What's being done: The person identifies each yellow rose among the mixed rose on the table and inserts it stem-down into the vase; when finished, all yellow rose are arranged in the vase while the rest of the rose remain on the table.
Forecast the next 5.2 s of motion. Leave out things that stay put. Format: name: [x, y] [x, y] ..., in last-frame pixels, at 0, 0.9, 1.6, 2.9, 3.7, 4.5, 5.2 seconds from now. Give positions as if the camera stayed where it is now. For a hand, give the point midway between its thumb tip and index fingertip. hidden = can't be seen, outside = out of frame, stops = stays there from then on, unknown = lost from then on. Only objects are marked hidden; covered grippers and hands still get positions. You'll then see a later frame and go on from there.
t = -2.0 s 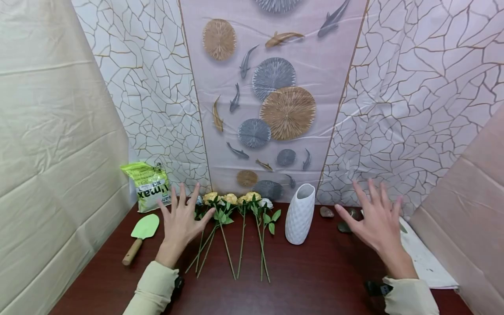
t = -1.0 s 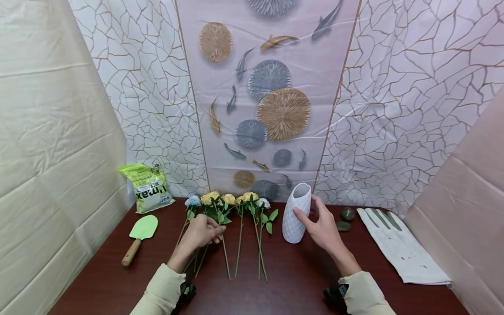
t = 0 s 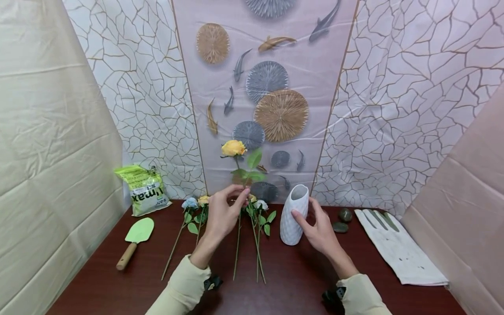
yellow rose: [233, 150] [270, 132] [301, 147] [299, 169] [310, 177] stops
left hand: [255, 190] [291, 168] [301, 185] [305, 190] [299, 198] [251, 218] [263, 237]

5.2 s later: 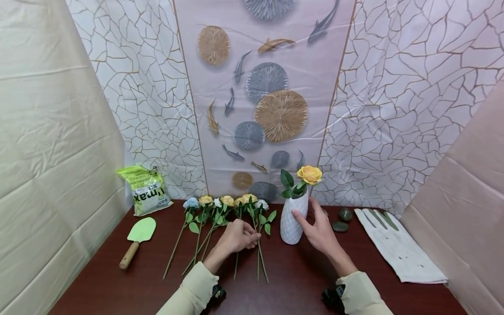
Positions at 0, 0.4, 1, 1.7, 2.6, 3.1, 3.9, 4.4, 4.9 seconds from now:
yellow rose: [249, 199] [252, 187] [235, 135] [251, 124] [278, 150] [278, 161] [301, 164] [296, 165] [296, 165]
left hand: [264, 236] [264, 227] [266, 178] [284, 166] [297, 190] [293, 189] [303, 185] [289, 196] [234, 203]

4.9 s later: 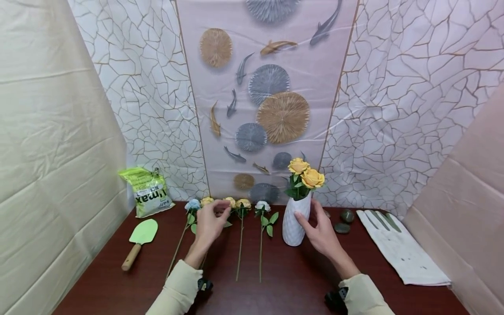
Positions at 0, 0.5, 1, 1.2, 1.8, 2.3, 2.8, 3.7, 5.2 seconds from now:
yellow rose: [230, 202] [230, 202] [229, 204] [232, 202] [225, 181] [229, 165] [222, 142] [248, 140] [288, 158]
left hand: [236, 205] [228, 218] [225, 222] [226, 220] [229, 205] [243, 192] [253, 165] [274, 164] [299, 186]

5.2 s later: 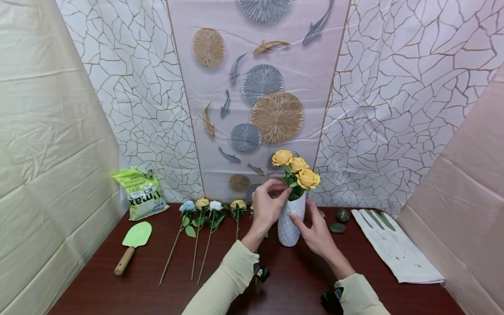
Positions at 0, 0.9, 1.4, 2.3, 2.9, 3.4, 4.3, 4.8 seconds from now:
yellow rose: [238, 205] [238, 205] [238, 205] [238, 205] [239, 197] [235, 169] [228, 128] [251, 146]
left hand: [294, 186] [291, 194] [264, 205] [242, 229] [246, 222] [251, 201] [266, 158] [280, 172]

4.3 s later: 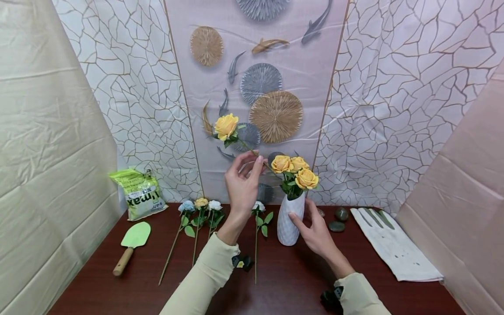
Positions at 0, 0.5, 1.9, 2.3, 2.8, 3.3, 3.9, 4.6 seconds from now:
yellow rose: [227, 128] [250, 146] [278, 177] [280, 175] [282, 178] stops
left hand: [266, 157] [279, 172] [285, 193] [290, 191] [288, 195] [247, 202] [204, 215] [205, 226]

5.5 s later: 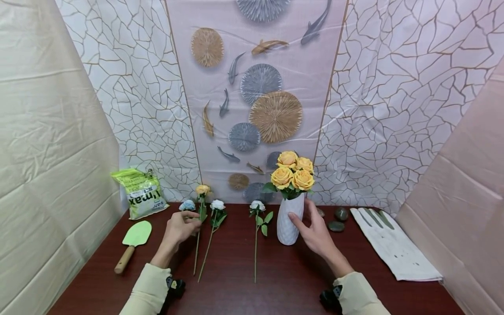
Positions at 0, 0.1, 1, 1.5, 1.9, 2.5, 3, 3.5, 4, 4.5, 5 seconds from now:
yellow rose: [202, 190] [203, 187] [230, 153] [237, 137] [229, 139] [247, 152] [272, 173] [270, 165] [249, 170] [268, 170] [280, 182]
left hand: [207, 217] [207, 216] [236, 191] [260, 180] [267, 173] [277, 182] [289, 188] [291, 182] [277, 172] [282, 176] [289, 189]

